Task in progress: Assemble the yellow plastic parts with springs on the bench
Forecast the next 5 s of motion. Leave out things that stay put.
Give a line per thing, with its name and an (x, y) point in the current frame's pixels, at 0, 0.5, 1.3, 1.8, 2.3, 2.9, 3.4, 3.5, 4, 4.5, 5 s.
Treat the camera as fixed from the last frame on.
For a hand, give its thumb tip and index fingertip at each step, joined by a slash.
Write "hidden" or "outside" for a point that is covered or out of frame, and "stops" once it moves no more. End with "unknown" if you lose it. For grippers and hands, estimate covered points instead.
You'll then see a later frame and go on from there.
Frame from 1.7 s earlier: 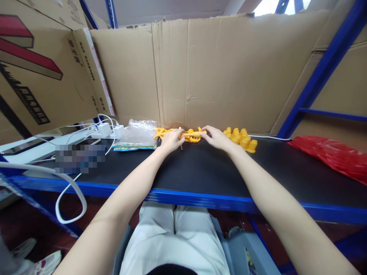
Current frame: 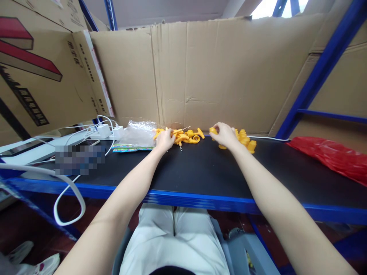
yellow T-shaped plastic handle: (174, 133) (167, 127) hidden hidden hidden hidden hidden hidden hidden hidden hidden
yellow plastic cap: (213, 131) (218, 136) (215, 139) hidden hidden hidden hidden hidden hidden hidden hidden
yellow plastic cap: hidden hidden hidden hidden hidden hidden hidden (196, 123) (195, 132) (195, 138) (195, 137)
left hand: (173, 136)/(174, 132) (170, 137)/(173, 131) (176, 139)/(175, 133) (177, 140)/(176, 134) (179, 140)/(177, 134) (184, 146)/(183, 140) (184, 145)/(183, 139) (184, 144)/(183, 140) (180, 134)/(181, 126) (184, 139)/(186, 131) (183, 140)/(184, 132)
right hand: (211, 133)/(213, 130) (216, 137)/(217, 136) (216, 139)/(216, 138) (211, 140)/(212, 136) (200, 141)/(199, 137) (188, 139)/(185, 133) (195, 129)/(192, 127) (199, 126)/(195, 122) (195, 136)/(194, 134) stops

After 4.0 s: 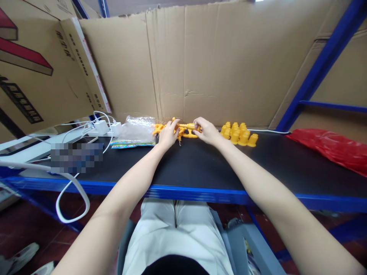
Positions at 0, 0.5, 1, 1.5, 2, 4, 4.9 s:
yellow T-shaped plastic handle: (183, 126) (183, 128) (184, 130) (184, 131) (183, 134) (167, 122) hidden
yellow plastic cap: (195, 127) (195, 133) (195, 131) (196, 131) (196, 135) (219, 138) hidden
left hand: (179, 129)/(181, 121) (183, 134)/(185, 125) (183, 135)/(184, 127) (184, 135)/(184, 128) (183, 137)/(183, 129) (169, 130)/(172, 126) (173, 134)/(176, 128)
right hand: (195, 131)/(194, 129) (194, 134)/(193, 133) (195, 133)/(193, 131) (198, 133)/(195, 129) (197, 135)/(194, 134) (217, 132)/(217, 128) (193, 141)/(192, 138)

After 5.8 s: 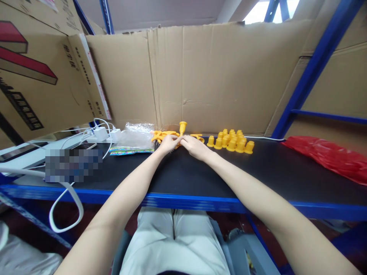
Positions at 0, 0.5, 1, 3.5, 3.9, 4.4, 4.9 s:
yellow T-shaped plastic handle: (179, 140) (181, 135) (183, 137) (170, 132) hidden hidden hidden
yellow plastic cap: (183, 127) (190, 135) (192, 138) hidden (213, 143) hidden hidden
left hand: (184, 136)/(180, 144) (180, 136)/(181, 137) (181, 139)/(183, 140) (172, 138)/(174, 135) (173, 141)/(175, 137) (179, 143)/(177, 135) (179, 142)/(177, 134)
right hand: (182, 144)/(180, 146) (190, 138)/(188, 134) (191, 140)/(191, 137) unknown

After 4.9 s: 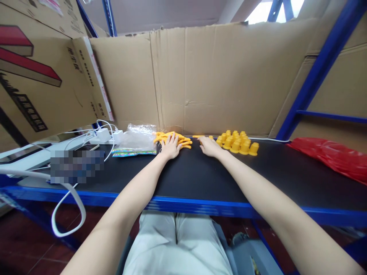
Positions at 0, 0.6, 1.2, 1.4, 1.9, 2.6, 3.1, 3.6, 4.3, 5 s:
yellow T-shaped plastic handle: (198, 137) (196, 137) (194, 137) (195, 133) (197, 132) (186, 138) (187, 140) (187, 139) (186, 140) (173, 135)
yellow plastic cap: hidden hidden (201, 140) (204, 135) (209, 134) (197, 139) (197, 140) (197, 139) (199, 139) (222, 139)
left hand: (182, 143)/(179, 136) (184, 146)/(181, 141) (185, 149)/(185, 146) (185, 149)/(186, 146) (185, 145)/(186, 138) (184, 140)/(185, 136) (185, 142)/(185, 137) (185, 142)/(185, 137) (185, 142)/(185, 138) (175, 140)/(176, 138)
right hand: (201, 146)/(197, 140) (201, 144)/(198, 143) (201, 140)/(198, 136) (203, 136)/(202, 132) (209, 137)/(207, 134) (195, 139)/(194, 138) (195, 141)/(195, 140) (197, 140)/(196, 139) (199, 142)/(197, 138) (219, 144)/(224, 143)

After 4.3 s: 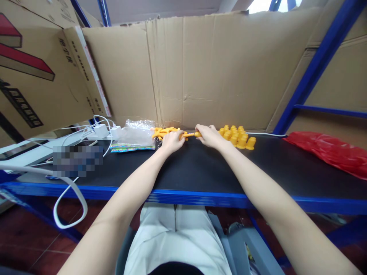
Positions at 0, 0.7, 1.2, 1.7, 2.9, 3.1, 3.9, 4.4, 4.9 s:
yellow T-shaped plastic handle: (184, 135) (171, 130) hidden hidden hidden hidden hidden hidden hidden
yellow plastic cap: (198, 134) (220, 134) (221, 138) (221, 141) (218, 144) hidden hidden hidden hidden
left hand: (184, 137)/(183, 133) (173, 136)/(175, 133) (175, 135)/(175, 131) (178, 137)/(177, 133) (170, 138)/(173, 136) (172, 137)/(171, 134) (177, 140)/(177, 139) (179, 141)/(178, 139) (181, 144)/(180, 141)
right hand: (197, 137)/(196, 133) (218, 139)/(222, 138) unknown

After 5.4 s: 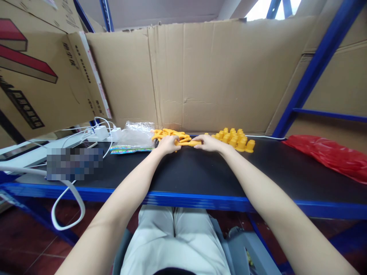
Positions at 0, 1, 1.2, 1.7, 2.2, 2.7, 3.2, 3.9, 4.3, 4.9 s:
left hand: (180, 147)/(179, 143) (178, 145)/(176, 142) (177, 145)/(176, 141) (178, 143)/(177, 140) (180, 143)/(178, 139) (180, 143)/(178, 139) (181, 143)/(178, 139) (181, 144)/(178, 139) (181, 144)/(178, 140) (182, 142)/(179, 135)
right hand: (195, 147)/(190, 143) (191, 145)/(189, 139) (190, 144)/(190, 141) (192, 140)/(195, 146) (194, 137)/(193, 141) (196, 134)/(194, 145) (195, 140)/(196, 142) (194, 140)/(196, 143) (194, 139)/(195, 144) (196, 134)/(195, 136)

